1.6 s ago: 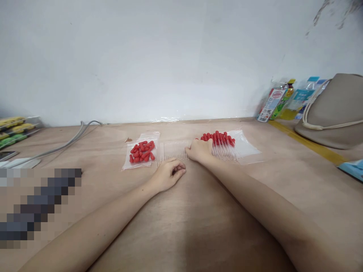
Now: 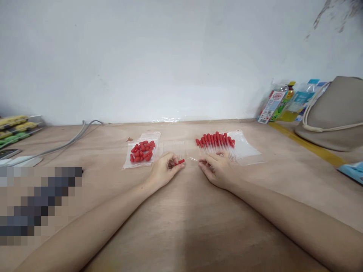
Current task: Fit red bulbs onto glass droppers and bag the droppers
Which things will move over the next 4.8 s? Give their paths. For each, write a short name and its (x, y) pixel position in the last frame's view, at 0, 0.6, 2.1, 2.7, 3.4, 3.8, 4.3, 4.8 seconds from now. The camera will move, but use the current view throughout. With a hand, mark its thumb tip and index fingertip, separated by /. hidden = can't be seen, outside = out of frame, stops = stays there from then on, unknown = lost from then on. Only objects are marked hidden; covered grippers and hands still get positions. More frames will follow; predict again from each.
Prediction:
red rubber bulb: (180, 162) (180, 163) (180, 171) (198, 145) (198, 141) hidden hidden hidden
clear glass dropper tube: (196, 159) (194, 165) (191, 170) (205, 155) hidden hidden hidden hidden
left hand: (184, 165)/(179, 165) (185, 166)/(185, 163) (187, 173)/(186, 172) (184, 169)/(184, 162) (184, 169)/(184, 171) (184, 170)/(185, 171) (156, 149)/(154, 151) (149, 151)/(146, 155)
right hand: (203, 164)/(200, 163) (199, 167)/(197, 168) (194, 168)/(196, 174) (206, 156)/(207, 163) (197, 144)/(203, 149) (188, 148)/(190, 151) (202, 157)/(202, 158) (206, 161)/(203, 158)

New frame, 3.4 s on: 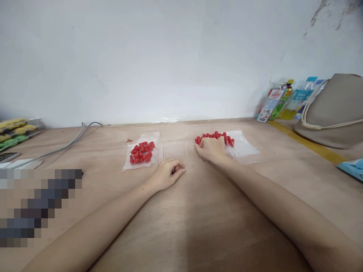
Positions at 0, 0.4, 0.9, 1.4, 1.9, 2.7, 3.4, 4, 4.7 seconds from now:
red rubber bulb: hidden hidden hidden hidden (178, 161) (182, 166) (181, 169) (194, 141) (197, 141)
clear glass dropper tube: hidden hidden (195, 154) (198, 156) (193, 159) (192, 165) (191, 167) (201, 150) hidden
left hand: (184, 170)/(184, 171) (184, 170)/(184, 171) (156, 150)/(153, 152) (148, 152)/(146, 156) (181, 163)/(181, 158) (183, 167)/(186, 167) (185, 170)/(187, 169) (180, 168)/(181, 159) (181, 168)/(182, 168)
right hand: (196, 144)/(202, 149) (188, 148)/(190, 151) (202, 157)/(202, 158) (206, 160)/(202, 158) (201, 162)/(199, 162) (198, 164)/(197, 166) (194, 166)/(198, 170) (204, 150)/(204, 156) (196, 145)/(200, 150)

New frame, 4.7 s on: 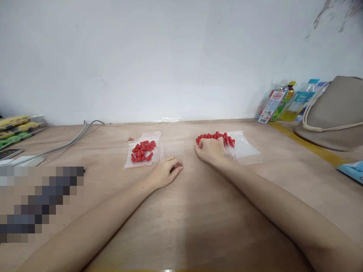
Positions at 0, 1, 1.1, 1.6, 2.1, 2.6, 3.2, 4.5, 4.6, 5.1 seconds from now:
clear bag with loose red bulbs: (143, 151) (144, 151) (146, 151) (157, 151) stops
red rubber bulb: hidden hidden hidden hidden hidden (175, 156) (175, 157) (177, 167) (177, 167) (181, 164)
clear glass dropper tube: hidden (195, 153) (199, 155) (201, 155) (201, 154) (189, 155) (187, 159) (188, 166) stops
left hand: (181, 167)/(183, 167) (149, 143)/(150, 141) (152, 144)/(153, 142) (164, 142)/(164, 144) (166, 154)/(164, 156) (175, 159)/(176, 153) (178, 159)/(178, 158) (183, 169)/(183, 167) (183, 169)/(183, 167) (182, 167)/(181, 160)
right hand: (196, 144)/(201, 150) (202, 157)/(205, 159) (206, 159)/(208, 161) (207, 158)/(210, 160) (206, 157)/(204, 153) (195, 158)/(194, 159) (192, 162)/(193, 163) (192, 165)/(192, 168) (191, 165)/(192, 170) (195, 164)/(200, 171)

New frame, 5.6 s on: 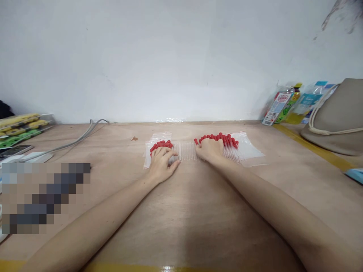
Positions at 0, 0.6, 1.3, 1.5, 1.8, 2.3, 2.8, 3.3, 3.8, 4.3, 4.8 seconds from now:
red rubber bulb: hidden hidden hidden hidden hidden (184, 158) (184, 163) (183, 165) (186, 166) (185, 163) (198, 136)
clear glass dropper tube: hidden hidden (194, 150) (197, 158) (196, 158) (195, 160) (193, 164) (193, 164) (194, 166) (193, 163) (202, 145)
left hand: (179, 161)/(177, 156) (172, 159)/(169, 151) (163, 152)/(164, 152) (163, 151)/(163, 155) (164, 148)/(168, 145) (179, 158)/(184, 157) (185, 165)/(189, 163) (187, 168)/(188, 167) (189, 168)/(191, 165) (189, 166)/(190, 163) (181, 164)/(182, 155)
right hand: (199, 145)/(201, 149) (200, 148)/(202, 152) (199, 154)/(201, 154) (203, 162)/(202, 162) (203, 162)/(199, 159) (201, 162)/(197, 161) (199, 165)/(194, 165) (198, 166)/(195, 166) (198, 166)/(195, 167) (193, 164)/(193, 167) (201, 142)/(202, 149)

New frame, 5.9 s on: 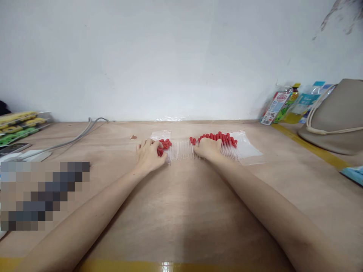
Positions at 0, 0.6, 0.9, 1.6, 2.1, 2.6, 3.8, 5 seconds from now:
red rubber bulb: hidden hidden (183, 158) (183, 159) (184, 163) (183, 166) (194, 139) hidden
clear glass dropper tube: hidden (197, 155) (198, 157) (195, 161) (194, 164) (193, 166) hidden hidden
left hand: (164, 152)/(162, 149) (163, 146)/(161, 149) (179, 160)/(183, 154) (185, 160)/(187, 159) (187, 166)/(189, 165) (188, 169)/(187, 167) (184, 166)/(184, 163) (170, 151)/(167, 149)
right hand: (196, 144)/(200, 149) (201, 161)/(200, 158) (204, 160)/(200, 159) (201, 163)/(198, 162) (201, 165)/(195, 166) (197, 166)/(195, 167) (196, 141)/(199, 146) (203, 150)/(204, 151)

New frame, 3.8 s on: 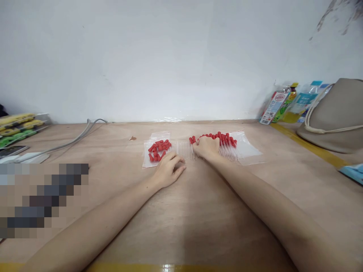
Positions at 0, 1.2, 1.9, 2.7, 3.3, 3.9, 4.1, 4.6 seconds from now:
clear glass dropper tube: hidden (198, 151) (200, 156) (197, 162) (197, 163) (196, 167) stops
left hand: (184, 166)/(184, 164) (170, 152)/(167, 150) (166, 142)/(163, 144) (185, 168)/(186, 167) (185, 162)/(186, 162) (189, 169)/(191, 171) stops
right hand: (196, 142)/(198, 146) (203, 151)/(204, 152) (207, 160)/(204, 158) (204, 164)/(202, 164) (203, 166)/(200, 167) (203, 167)/(199, 169) (203, 166)/(199, 169) (197, 168)/(196, 171)

